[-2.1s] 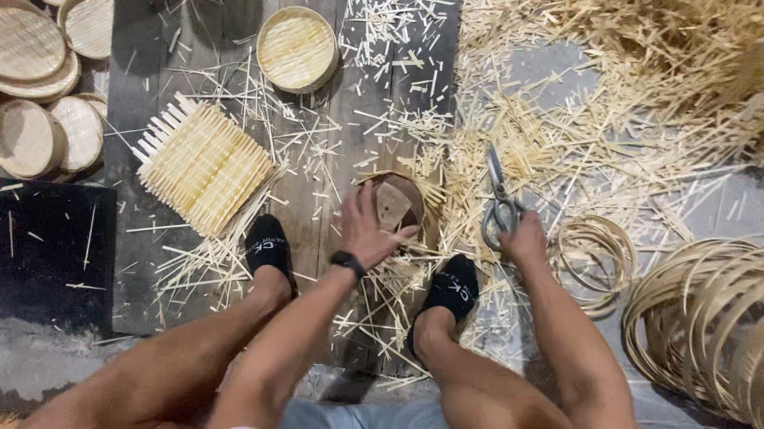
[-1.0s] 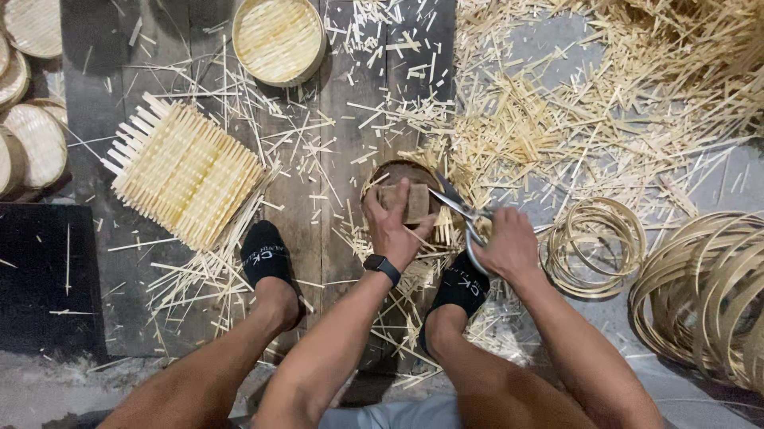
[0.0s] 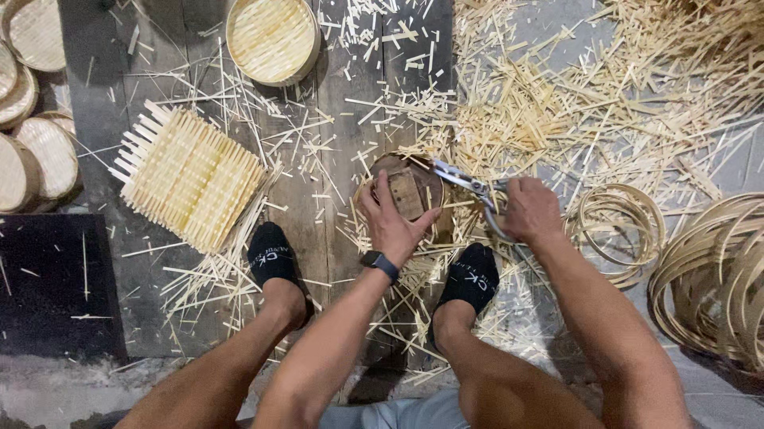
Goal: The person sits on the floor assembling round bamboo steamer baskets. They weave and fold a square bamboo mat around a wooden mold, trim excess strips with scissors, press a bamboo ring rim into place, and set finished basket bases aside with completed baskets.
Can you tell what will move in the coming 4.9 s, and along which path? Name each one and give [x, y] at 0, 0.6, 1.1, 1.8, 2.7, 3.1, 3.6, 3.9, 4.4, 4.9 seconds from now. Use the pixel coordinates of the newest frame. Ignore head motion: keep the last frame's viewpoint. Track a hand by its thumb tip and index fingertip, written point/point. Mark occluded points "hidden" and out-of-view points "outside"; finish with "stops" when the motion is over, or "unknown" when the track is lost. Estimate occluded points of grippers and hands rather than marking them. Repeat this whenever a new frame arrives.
large metal scissors: [477, 189] [470, 186] [477, 185] [477, 186] [471, 183] [469, 187] [474, 191] [519, 166] [526, 206] [521, 155]
round wooden mold with block handle: [406, 192] [410, 193] [411, 196] [406, 192] [410, 195] [406, 195] [407, 199] [407, 198] [404, 199] [410, 209]
round woven bamboo basket base: [406, 194] [410, 196] [411, 199] [406, 194] [410, 197] [406, 197] [407, 201] [407, 200] [404, 202] [410, 209]
left hand: [434, 212]/[387, 165] [424, 218]/[390, 170] [418, 226]/[404, 167] [429, 210]/[376, 168] [431, 216]/[384, 168] [422, 215]/[396, 168] [409, 231]/[419, 177] [411, 231]/[418, 175] [419, 225]/[393, 172] [404, 170]/[400, 169]
right hand: [482, 208]/[515, 193] [491, 200]/[505, 186] [487, 205]/[511, 184] [489, 203]/[510, 190] [488, 204]/[507, 183] [494, 198]/[505, 190] [494, 203]/[504, 201] [511, 189]/[531, 196] [521, 209]/[529, 215] [492, 198]/[508, 186]

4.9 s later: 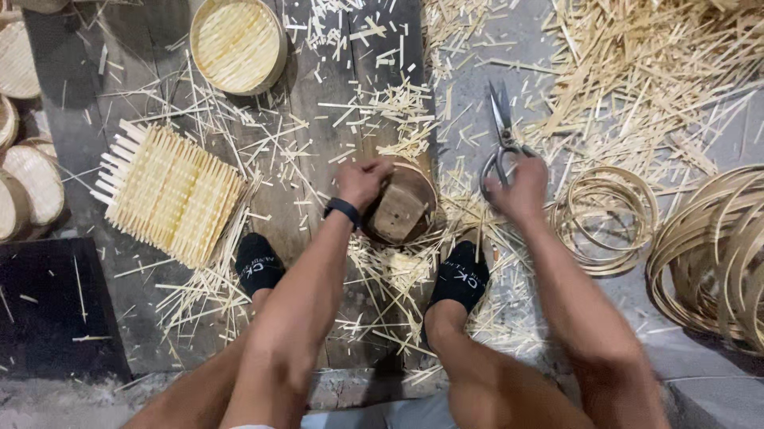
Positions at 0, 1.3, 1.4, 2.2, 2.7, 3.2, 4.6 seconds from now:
round wooden mold with block handle: [398, 205] [408, 199] [408, 198] [455, 211] [447, 228] [466, 236] [386, 189]
round woven bamboo basket base: [398, 205] [407, 202] [407, 201] [368, 194] [366, 153] [236, 32] [230, 23]
square woven bamboo mat: [172, 194] [172, 194] [172, 194] [172, 194] [172, 194] [172, 194] [171, 171]
left hand: [388, 166]/[384, 165] [387, 223]/[391, 220] [389, 224]/[393, 225] [330, 165]/[343, 179] [361, 201]/[375, 185] [256, 85]/[261, 68] [216, 208]/[193, 199]
right hand: [480, 187]/[495, 174] [438, 215]/[441, 227] [439, 216]/[436, 223] [479, 212]/[460, 192] [472, 234]/[456, 208] [494, 236]/[474, 224] [413, 200]/[407, 194]

